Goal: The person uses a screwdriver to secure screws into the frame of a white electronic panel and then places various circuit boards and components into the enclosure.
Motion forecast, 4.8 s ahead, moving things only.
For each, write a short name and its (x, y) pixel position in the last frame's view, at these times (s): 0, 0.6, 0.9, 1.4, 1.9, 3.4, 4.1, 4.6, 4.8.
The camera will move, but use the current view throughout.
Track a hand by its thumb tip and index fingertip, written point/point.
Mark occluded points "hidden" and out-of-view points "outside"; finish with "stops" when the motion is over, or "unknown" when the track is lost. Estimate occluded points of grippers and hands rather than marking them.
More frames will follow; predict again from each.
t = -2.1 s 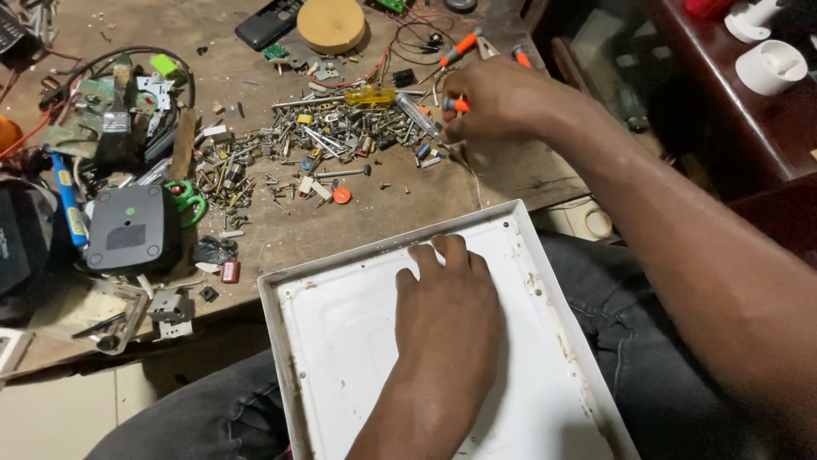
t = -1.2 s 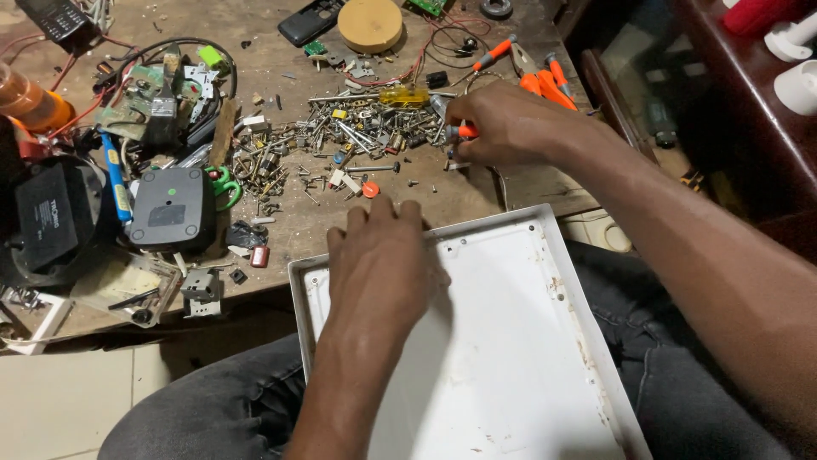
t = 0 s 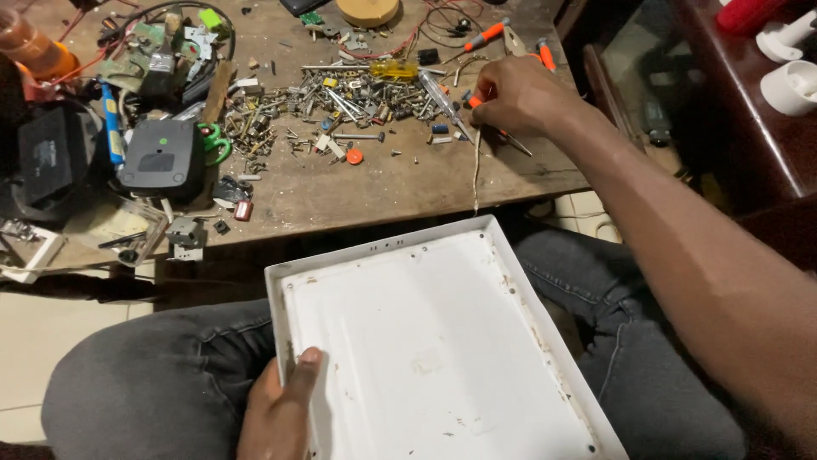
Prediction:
white square panel tray: (434, 373) (444, 339) (440, 346) (448, 356) (438, 355) (445, 354) (443, 347) (445, 338) (443, 335)
orange and grey precision screwdriver: (485, 112) (497, 127) (493, 126) (487, 124) (480, 121) stops
clear tester screwdriver: (440, 100) (440, 100) (438, 93) hidden hidden (453, 136) outside (432, 16) (426, 14)
large heap of screws and small parts: (364, 101) (364, 101) (364, 101) (364, 101) (341, 145) (419, 281) stops
left hand: (320, 340)/(314, 340) (336, 302)/(300, 305) (323, 308)/(333, 324) (332, 324)/(335, 344) (315, 316)/(325, 341) (323, 319)/(329, 338) (331, 316)/(332, 339) (329, 315)/(329, 333) (335, 312)/(325, 331)
right hand: (484, 117)/(493, 107) (474, 117)/(491, 115) (433, 92)/(441, 99) (313, 56)/(314, 49) (308, 128)/(316, 107) (465, 153)/(484, 152) outside (441, 6)/outside (449, 13)/(447, 19)

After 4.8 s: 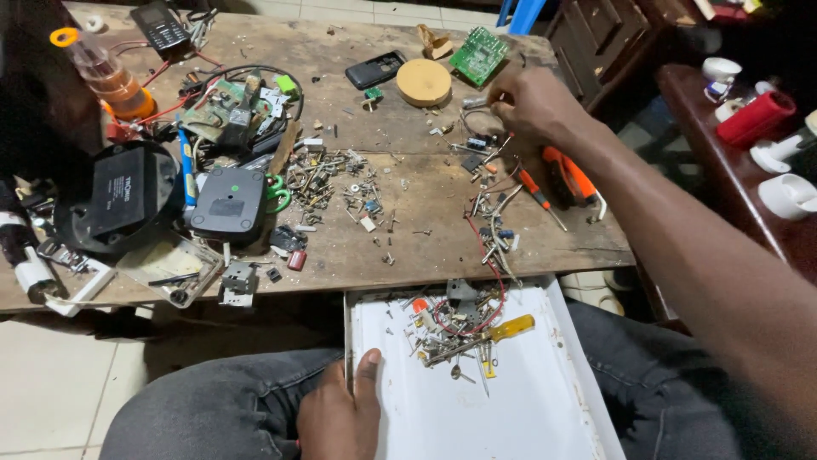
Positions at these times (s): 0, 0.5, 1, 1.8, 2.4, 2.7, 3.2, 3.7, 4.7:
pale strip with red wires: (495, 224) (495, 224) (495, 224) (544, 164) (678, 29) (561, 60) (437, 94) (448, 116) (448, 116)
left hand: (370, 357)/(352, 377) (384, 367)/(347, 387) (384, 369)/(348, 400) (390, 370)/(350, 394) (383, 369)/(348, 400) (384, 367)/(348, 392) (385, 367)/(351, 391) (378, 359)/(352, 386) (367, 356)/(353, 379)
right hand: (495, 104)/(492, 108) (560, 179)/(573, 194) (524, 205)/(512, 174) (575, 99)/(571, 100) outside unknown

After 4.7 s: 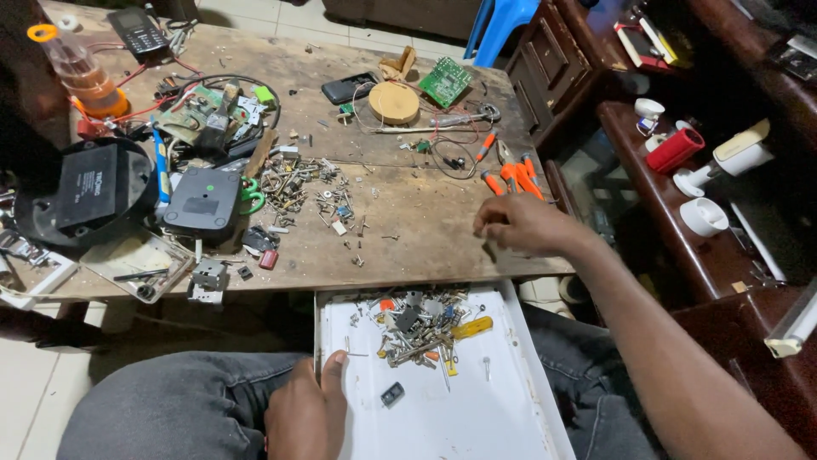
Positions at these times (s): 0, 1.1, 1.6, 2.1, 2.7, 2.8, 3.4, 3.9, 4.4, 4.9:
white square panel tray: (431, 386) (445, 380) (449, 377) (449, 385) (449, 370) (449, 369) (448, 378) (450, 382) (450, 374) (441, 367)
small heap of screws and small parts: (306, 189) (291, 183) (346, 240) (376, 311) stops
left hand: (336, 353)/(321, 377) (335, 350)/(334, 376) (343, 348)/(342, 368) (344, 350)/(345, 371) (346, 343)/(344, 369) (345, 342)/(344, 369) (347, 342)/(346, 366) (345, 344)/(343, 370) (341, 344)/(342, 369) (341, 339)/(345, 363)
right hand: (484, 234)/(476, 240) (261, 195)/(271, 169) (341, 244)/(344, 237) (329, 166)/(349, 166) (371, 271)/(377, 276) (363, 276)/(370, 278) (334, 255)/(322, 243) (388, 220)/(384, 206) (331, 195)/(328, 181) (345, 214)/(337, 215)

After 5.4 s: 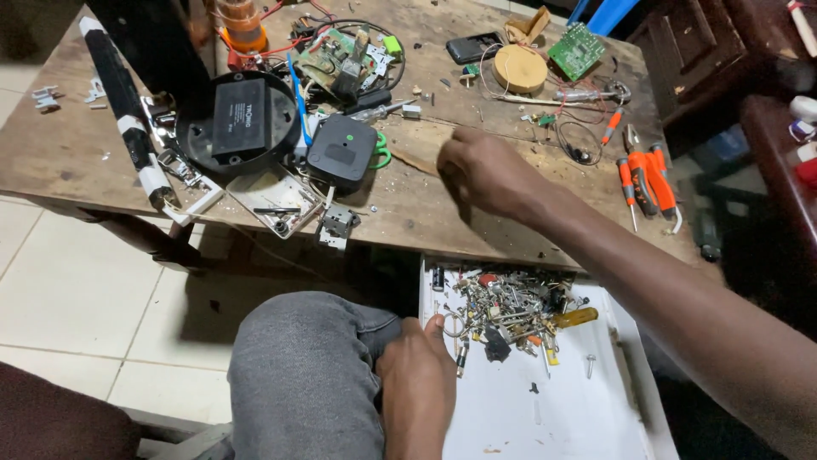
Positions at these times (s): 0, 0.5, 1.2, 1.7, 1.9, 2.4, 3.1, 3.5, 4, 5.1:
white square panel tray: (536, 368) (531, 368) (532, 373) (533, 376) (535, 377) (535, 373) (502, 375) (535, 353) (519, 218) (539, 202)
flat wooden stick: (415, 162) (460, 284) (460, 284) (460, 240) (483, 102) (458, 75) stops
small silver metal block: (411, 111) (411, 111) (458, 200) hidden hidden hidden hidden hidden hidden hidden
left hand: (436, 318)/(428, 345) (435, 319)/(425, 348) (435, 319)/(426, 346) (437, 321)/(429, 347) (438, 322)/(429, 347) (437, 320)/(430, 340) (394, 342)/(380, 360) (406, 306)/(394, 326) (448, 187)/(440, 204) (464, 181)/(448, 146)
right hand: (445, 173)/(444, 177) (422, 134)/(421, 115) (448, 222)/(446, 205) (461, 243)/(478, 264) (514, 160)/(510, 144) (378, 209)/(379, 206) (617, 232)/(615, 241) (654, 195)/(648, 201) (639, 133)/(631, 135) (586, 154)/(580, 149)

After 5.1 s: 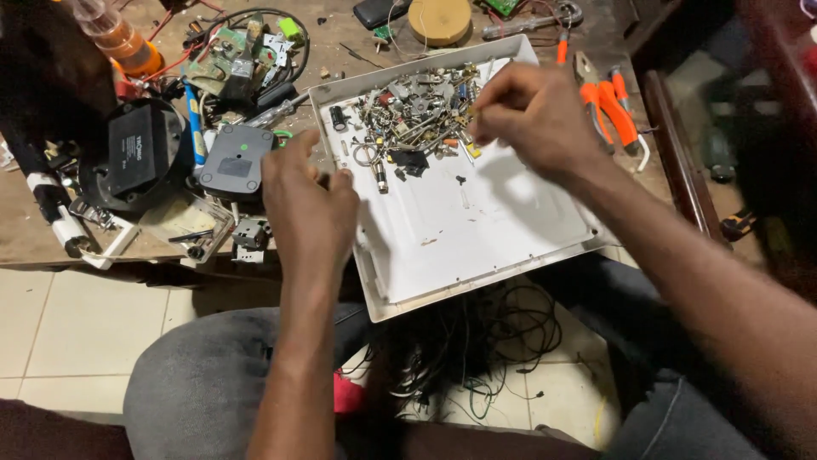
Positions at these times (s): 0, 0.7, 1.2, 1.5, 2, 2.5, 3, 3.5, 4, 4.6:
white square panel tray: (457, 176) (442, 159) (442, 159) (442, 159) (442, 159) (442, 159) (442, 159) (442, 159) (442, 159) (454, 161)
orange and grey precision screwdriver: hidden hidden (569, 102) (606, 60) (534, 88) (513, 106) (518, 110) (504, 134) (466, 131) (370, 160)
tiny silver screw: hidden hidden hidden (382, 223) (424, 208) (432, 212) (441, 221) (436, 214) (411, 217) (346, 218)
left hand: (348, 178)/(328, 142) (375, 198)/(375, 191) (384, 232)/(374, 213) (383, 234)/(372, 211) (420, 215)/(416, 189) (427, 221)/(421, 176) (441, 231)/(435, 186) (438, 227)/(433, 191) (382, 246)/(362, 197) (361, 238)/(343, 235)
right hand: (486, 116)/(479, 111) (545, 90)/(542, 102) (595, 114)/(588, 116) (607, 57)/(607, 58) (523, 108)/(522, 98) (509, 127)/(504, 112) (511, 140)/(509, 108) (478, 159)/(487, 134) (449, 155)/(458, 122) (364, 169)/(363, 111)

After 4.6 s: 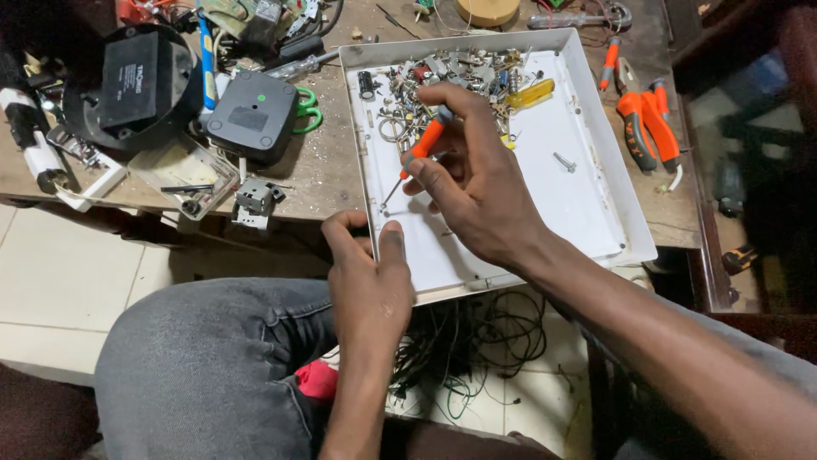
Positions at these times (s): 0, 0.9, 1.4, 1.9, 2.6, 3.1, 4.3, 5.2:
orange and grey precision screwdriver: (420, 151) (387, 170) (356, 186) (363, 167) (378, 186) (398, 188) hidden (380, 177)
left hand: (387, 230)/(365, 224) (382, 227)/(365, 224) (381, 224)/(360, 222) (382, 221)/(363, 219) (383, 223)/(363, 220) (385, 224)/(363, 217) (388, 224)/(363, 218) (390, 198)/(380, 176)
right hand: (412, 159)/(421, 97) (383, 187)/(377, 145) (367, 182)/(390, 180) (348, 179)/(385, 168) (361, 188)/(412, 190) (386, 212)/(392, 187) (390, 176)/(416, 198) (385, 165)/(410, 173)

